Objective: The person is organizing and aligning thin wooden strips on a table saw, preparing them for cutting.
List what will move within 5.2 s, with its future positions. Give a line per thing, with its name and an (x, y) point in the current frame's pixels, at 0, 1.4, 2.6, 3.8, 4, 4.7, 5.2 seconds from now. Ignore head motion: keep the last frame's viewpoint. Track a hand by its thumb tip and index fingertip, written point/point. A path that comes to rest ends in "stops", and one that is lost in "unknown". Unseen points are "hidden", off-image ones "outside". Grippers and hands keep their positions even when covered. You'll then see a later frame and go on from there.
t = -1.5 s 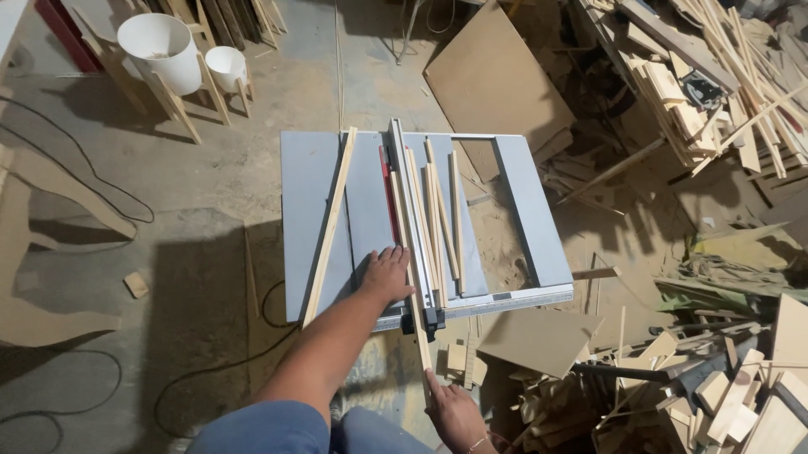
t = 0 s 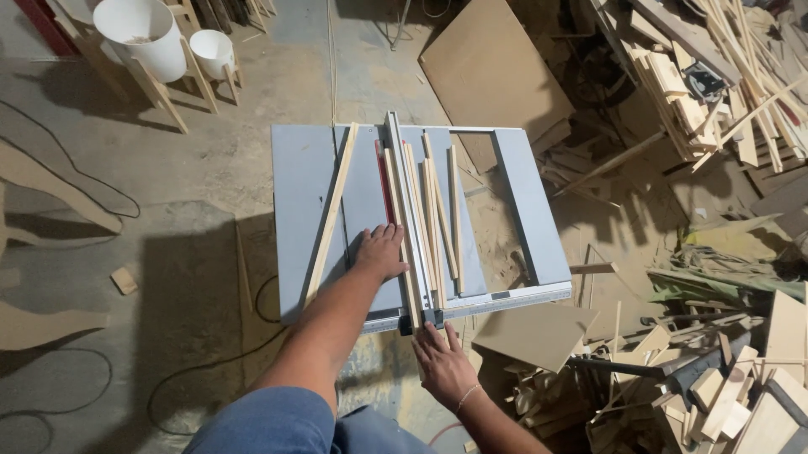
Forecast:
long thin wooden strip: (403, 247) (401, 231) (399, 224) (397, 213) (396, 211) (396, 204) (396, 201)
right hand: (421, 367)/(411, 337) (422, 352)/(407, 320) (415, 338)/(403, 312) (413, 326)/(401, 301) (413, 324)/(401, 298) (415, 339)/(404, 293) (414, 313)/(403, 289)

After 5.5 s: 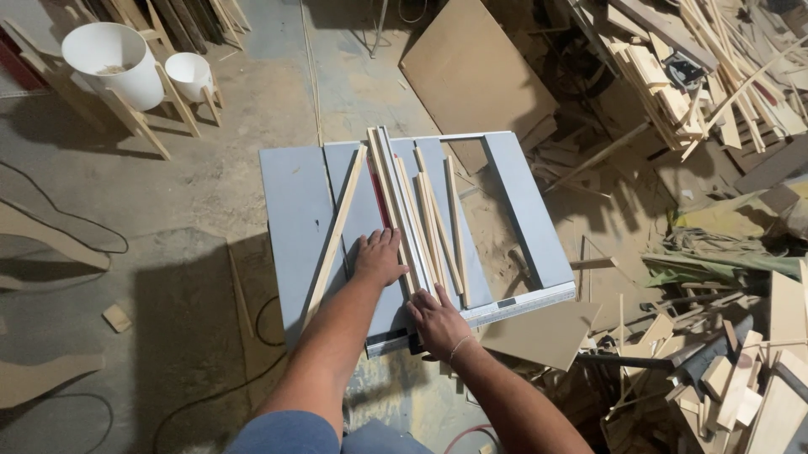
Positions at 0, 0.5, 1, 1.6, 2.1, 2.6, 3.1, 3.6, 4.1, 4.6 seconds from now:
long thin wooden strip: (391, 214) (392, 211) (390, 208) (391, 206) (391, 202) (389, 199) (386, 193) (385, 187) (396, 188) (397, 185)
left hand: (409, 266)/(396, 231) (405, 268)/(402, 245) (398, 304)/(408, 276) (396, 317)/(411, 278) (394, 308)/(409, 271) (402, 310)/(408, 266) (400, 303)/(405, 260) (396, 290)/(405, 262) (398, 291)/(403, 263) (394, 282)/(406, 259)
right hand: (421, 326)/(406, 304) (420, 324)/(404, 299) (415, 321)/(404, 301) (411, 315)/(408, 301) (412, 313)/(412, 303) (418, 314)/(410, 303) (416, 305)/(407, 290) (410, 295)/(405, 280) (421, 293)/(414, 279) (421, 298)/(406, 279)

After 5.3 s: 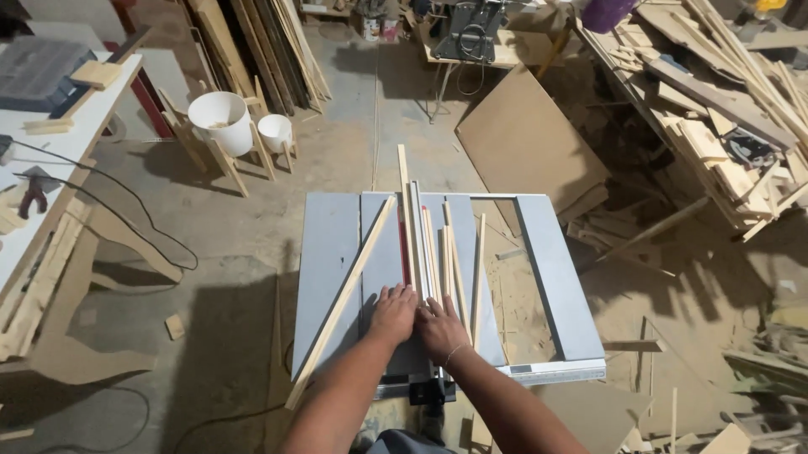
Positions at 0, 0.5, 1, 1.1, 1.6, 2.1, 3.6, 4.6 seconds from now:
long thin wooden strip: (409, 224) (409, 225) (407, 221) (408, 220) (407, 218) (407, 214) (411, 208) (411, 208)
left hand: (408, 311)/(417, 295) (409, 314)/(415, 285) (407, 298)/(415, 285) (408, 298)/(414, 284) (415, 301)/(414, 278) (414, 295)/(414, 275) (408, 290)/(410, 290) (405, 286)/(407, 286)
right hand: (423, 332)/(417, 324) (431, 343)/(421, 321) (428, 346)/(421, 326) (427, 346)/(421, 326) (429, 347)/(422, 326) (429, 346)/(422, 325) (422, 236)/(427, 219) (401, 193)/(412, 193)

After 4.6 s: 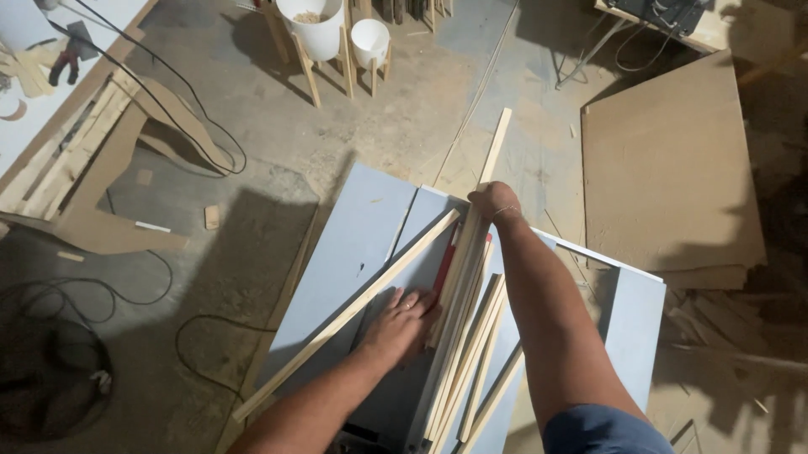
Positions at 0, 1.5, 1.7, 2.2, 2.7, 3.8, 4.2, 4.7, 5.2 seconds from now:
long thin wooden strip: (470, 227) (474, 214) (475, 211) (477, 205) (479, 198) (486, 177) (491, 165) (494, 153) (500, 138)
left hand: (416, 327)/(419, 325) (438, 297)/(436, 294) (437, 290)/(436, 291) (436, 284)/(436, 286) (439, 277)/(443, 279) (443, 254)/(463, 248) (444, 248)/(466, 239) (446, 237)/(471, 226) (427, 229)/(473, 208)
right hand: (467, 198)/(482, 200) (468, 188)/(482, 191) (470, 186)/(483, 190) (474, 181)/(485, 185) (476, 176)/(488, 179) (478, 179)/(487, 187) (476, 182)/(485, 188) (474, 180)/(486, 184) (483, 160)/(490, 170)

